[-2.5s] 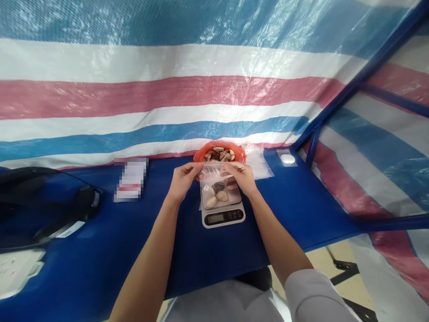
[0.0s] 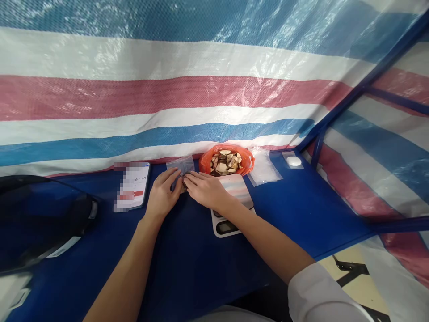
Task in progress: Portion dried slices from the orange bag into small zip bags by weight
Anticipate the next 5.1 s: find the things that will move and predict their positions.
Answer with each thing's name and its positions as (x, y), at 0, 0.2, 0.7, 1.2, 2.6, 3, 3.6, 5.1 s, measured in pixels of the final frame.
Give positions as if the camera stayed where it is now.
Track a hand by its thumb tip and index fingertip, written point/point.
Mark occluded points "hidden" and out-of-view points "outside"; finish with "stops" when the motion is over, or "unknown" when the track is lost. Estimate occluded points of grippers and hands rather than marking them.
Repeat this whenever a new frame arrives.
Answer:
small clear zip bag: hidden hidden hidden hidden (263, 168) (263, 168) (262, 168) (266, 186)
left hand: (181, 179)/(183, 172) (189, 183)/(191, 176) (201, 198)/(202, 188) (200, 192)/(200, 182) (206, 202)/(203, 189) (207, 203)/(204, 189) (206, 203)/(204, 190) (229, 184)/(228, 177)
right hand: (189, 185)/(183, 180) (203, 188)/(196, 183) (258, 184)/(252, 177) (254, 188)/(250, 179) (259, 179)/(256, 172) (260, 165)/(257, 163) (258, 173)/(254, 172) (268, 176)/(258, 175)

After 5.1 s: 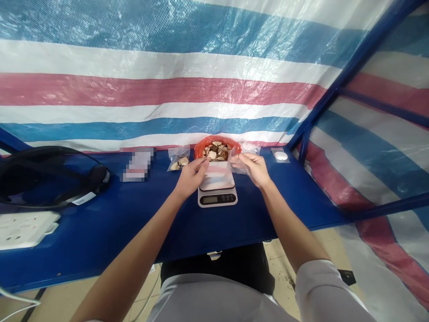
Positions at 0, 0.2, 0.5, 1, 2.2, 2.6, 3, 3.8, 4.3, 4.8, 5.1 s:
small clear zip bag: (237, 164) (221, 167) (220, 168) (211, 169) (198, 170) (198, 168) (199, 165) (208, 159) (206, 163) stops
left hand: (209, 161)/(212, 160) (216, 153)/(222, 152) (215, 163)/(218, 159) (208, 159)/(208, 155) (204, 149)/(203, 158) (205, 153)/(205, 159) (203, 154)/(201, 161) (217, 168)/(206, 142) (212, 161)/(206, 145) (216, 163)/(210, 146) (217, 166)/(211, 148)
right hand: (238, 155)/(234, 157) (230, 156)/(226, 158) (231, 154)/(227, 157) (225, 149)/(219, 151) (207, 156)/(205, 156) (207, 154)/(205, 155) (209, 152)/(207, 152) (210, 151)/(210, 153) (214, 149)/(213, 152) (206, 155)/(207, 158) (209, 155)/(210, 160)

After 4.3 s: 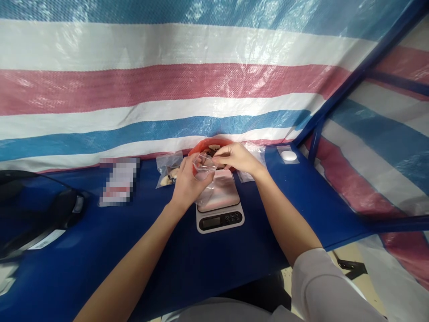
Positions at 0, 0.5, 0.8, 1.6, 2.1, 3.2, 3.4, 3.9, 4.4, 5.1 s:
small clear zip bag: (204, 178) (207, 181) (205, 182) (195, 169) (194, 169) (195, 171) (196, 171) (199, 175) stops
pinch of brown dried slices: hidden hidden hidden hidden hidden (219, 157) (224, 151) (213, 154) (211, 158) (200, 169)
left hand: (212, 173)/(202, 154) (216, 175)/(207, 155) (217, 179)/(209, 157) (210, 160)/(200, 150) (206, 159)/(201, 151) (207, 163)/(202, 154) (210, 166)/(205, 154) (215, 169)/(211, 162) (215, 170)/(212, 157) (213, 168)/(206, 151)
right hand: (212, 160)/(212, 163) (204, 168)/(205, 172) (207, 169)/(209, 174) (220, 146)/(215, 143) (222, 161)/(216, 159) (217, 159)/(212, 157) (218, 156)/(214, 152) (209, 159)/(204, 154) (209, 163)/(203, 161) (214, 159)/(206, 154)

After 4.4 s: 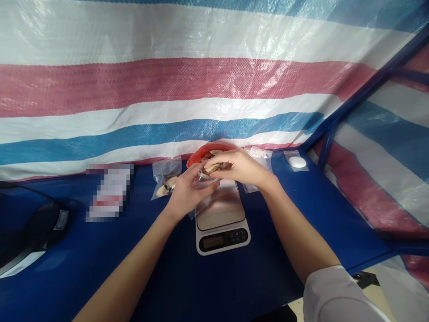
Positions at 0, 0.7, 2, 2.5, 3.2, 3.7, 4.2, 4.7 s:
small clear zip bag: (202, 187) (202, 183) (192, 184) (191, 183) (192, 184) (191, 184) (187, 181) (188, 182)
pinch of brown dried slices: (214, 168) (201, 180) hidden hidden hidden hidden hidden hidden
left hand: (218, 182)/(215, 166) (216, 179)/(208, 159) (209, 175)/(201, 157) (207, 175)/(200, 157) (206, 175)/(199, 157) (206, 175)/(199, 157) (201, 171)/(194, 154) (201, 172)/(195, 154)
right hand: (212, 174)/(205, 172) (217, 170)/(209, 164) (219, 168)/(212, 165) (222, 167)/(218, 162) (227, 160)/(221, 157) (222, 161)/(219, 157) (222, 163)/(218, 163) (220, 171)/(216, 166)

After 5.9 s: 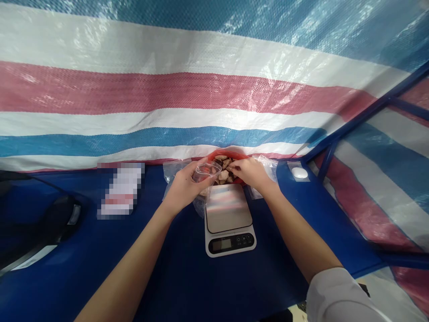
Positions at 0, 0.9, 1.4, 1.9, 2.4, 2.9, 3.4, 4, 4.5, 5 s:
small clear zip bag: (203, 185) (210, 190) (209, 190) (205, 187) (205, 187) (206, 188) (207, 188) (208, 191) (213, 192) (230, 196)
pinch of brown dried slices: (234, 167) (230, 176) (226, 175) hidden hidden hidden hidden hidden hidden hidden
pinch of brown dried slices: hidden hidden hidden hidden hidden (233, 173) (244, 163) (225, 178) hidden hidden
left hand: (218, 177)/(211, 158) (228, 189)/(225, 164) (227, 189)/(222, 163) (221, 182)/(216, 164) (221, 184)/(217, 164) (222, 184)/(218, 164) (223, 185)/(218, 164) (227, 190)/(227, 175) (230, 189)/(228, 169) (227, 205)/(222, 179)
right hand: (232, 167)/(229, 170) (224, 181)/(219, 185) (222, 180)/(214, 181) (236, 176)/(234, 183) (229, 175)/(225, 171) (230, 176)/(228, 181) (235, 170)/(231, 165) (219, 183)/(209, 184) (220, 185)/(215, 185) (249, 192)/(245, 186)

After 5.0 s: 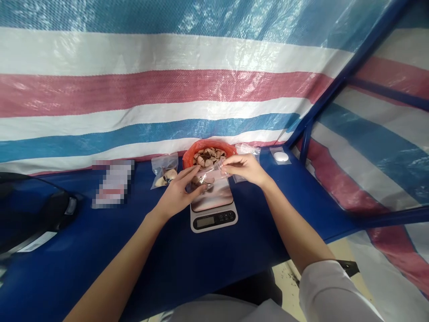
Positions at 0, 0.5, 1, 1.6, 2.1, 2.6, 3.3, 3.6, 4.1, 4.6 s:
left hand: (206, 187)/(201, 166) (205, 192)/(206, 176) (181, 202)/(183, 189) (182, 206)/(180, 190) (181, 205)/(179, 190) (182, 206)/(181, 190) (181, 204)/(181, 190) (188, 197)/(192, 183) (199, 199)/(202, 185) (199, 183)/(202, 173)
right hand: (221, 171)/(220, 168) (229, 179)/(227, 177) (241, 182)/(237, 175) (239, 192)/(233, 180) (239, 192)/(234, 180) (239, 192)/(234, 180) (241, 188)/(235, 178) (237, 177)/(234, 172) (228, 178)/(229, 171) (225, 181)/(222, 169)

